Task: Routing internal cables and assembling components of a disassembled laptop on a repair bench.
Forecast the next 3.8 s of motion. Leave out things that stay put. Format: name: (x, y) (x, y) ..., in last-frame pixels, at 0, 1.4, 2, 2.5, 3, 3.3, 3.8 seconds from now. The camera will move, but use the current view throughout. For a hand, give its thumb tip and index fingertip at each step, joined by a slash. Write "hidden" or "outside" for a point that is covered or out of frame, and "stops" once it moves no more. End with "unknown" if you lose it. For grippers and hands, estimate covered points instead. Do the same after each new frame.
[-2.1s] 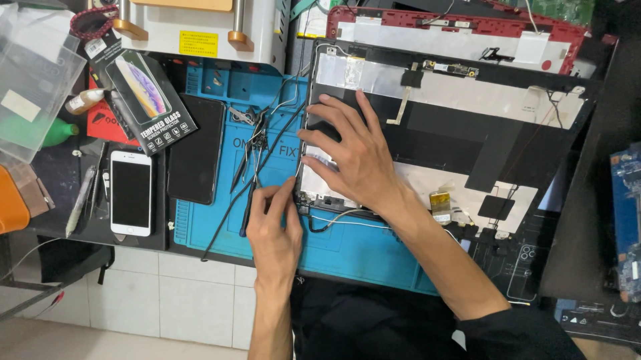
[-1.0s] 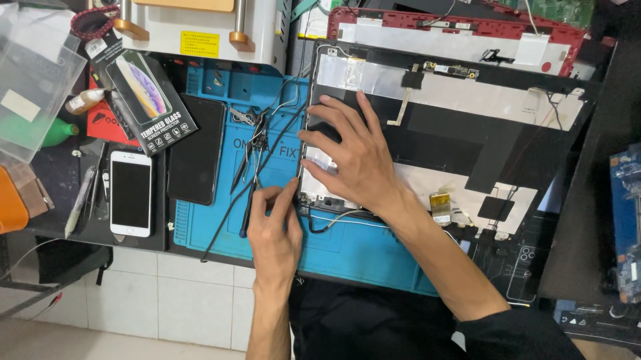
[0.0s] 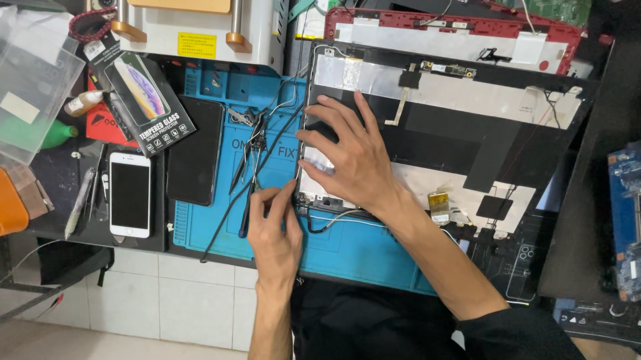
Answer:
thin white antenna wire: (342, 219) (342, 228) (343, 236) stops
left hand: (289, 205)/(291, 181) (293, 202)/(293, 188) (299, 204)/(297, 186) (294, 200)/(290, 195) (299, 204)/(290, 198) (297, 205)/(292, 200) (309, 215)/(289, 197)
right hand: (303, 165)/(301, 139) (301, 173)/(301, 137) (301, 176)/(300, 138) (301, 178)/(299, 138) (302, 179)/(299, 138) (301, 186)/(300, 138) (299, 186)/(299, 138)

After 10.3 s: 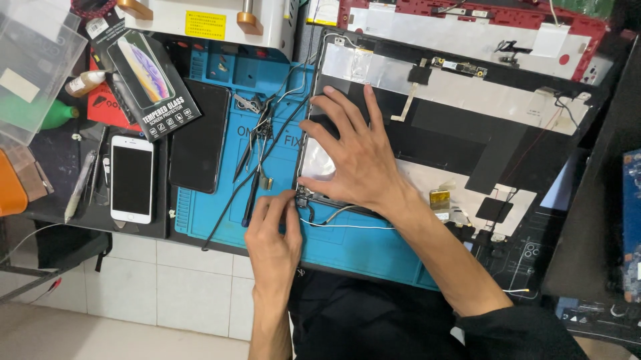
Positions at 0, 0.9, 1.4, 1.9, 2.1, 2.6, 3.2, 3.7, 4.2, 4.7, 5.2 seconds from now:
thin white antenna wire: (339, 226) (339, 228) (339, 222) (337, 221) (337, 221) (338, 226) (339, 227) (337, 222) (330, 250) (327, 254) (328, 257)
left hand: (292, 204)/(291, 191) (290, 202)/(292, 189) (289, 203)/(288, 190) (288, 203)/(287, 189) (286, 201)/(285, 190) (293, 209)/(293, 192) (294, 206)/(295, 190) (289, 207)/(292, 190) (285, 200)/(283, 191) (290, 190)/(285, 183) (288, 193)/(288, 179)
right hand: (302, 183)/(303, 128) (301, 184)/(303, 128) (301, 182)/(304, 128) (301, 182)/(304, 128) (301, 184)/(304, 128) (301, 183)/(305, 128) (301, 183)/(305, 129) (301, 183)/(304, 128) (305, 178)/(302, 127) (306, 171)/(305, 122) (306, 165)/(305, 137)

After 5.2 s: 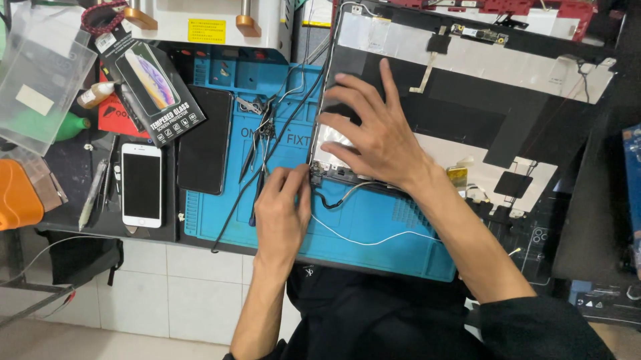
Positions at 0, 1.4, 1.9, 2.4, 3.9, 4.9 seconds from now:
thin white antenna wire: (351, 241) (351, 229) stops
left hand: (306, 179)/(306, 164) (302, 177)/(296, 164) (300, 179)/(300, 166) (293, 195)/(304, 162) (299, 170)/(299, 161) (292, 194)/(302, 165)
right hand: (322, 150)/(320, 121) (334, 164)/(315, 157) stops

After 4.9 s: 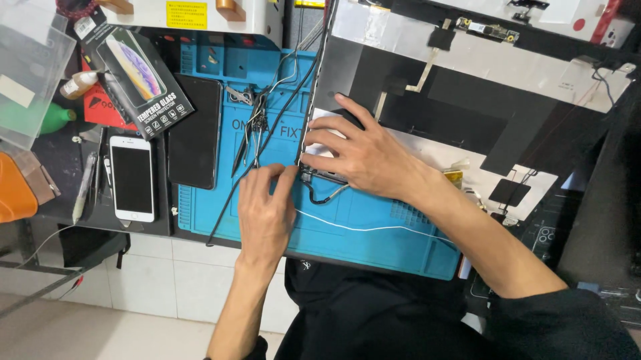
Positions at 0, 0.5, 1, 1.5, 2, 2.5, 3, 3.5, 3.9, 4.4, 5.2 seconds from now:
thin white antenna wire: (348, 229) (347, 222) (349, 234) (349, 233) (350, 232) (353, 234) (350, 240) (357, 220) (362, 200) (359, 213) (358, 220)
left hand: (283, 194)/(293, 165) (280, 190)/(292, 165) (296, 170)/(296, 159) (295, 171)/(295, 162) (296, 169)/(291, 170) (303, 167)/(303, 162) (296, 175)/(294, 164) (301, 163)/(293, 162) stops
right hand: (329, 162)/(306, 160) (329, 163)/(307, 160) (329, 164)/(309, 158) (329, 164)/(312, 156) (329, 167)/(313, 159) (332, 163)/(314, 159) (325, 171)/(313, 159) (312, 181)/(314, 161) (314, 166)/(318, 157) (318, 170)/(324, 164) (320, 182)/(324, 177)

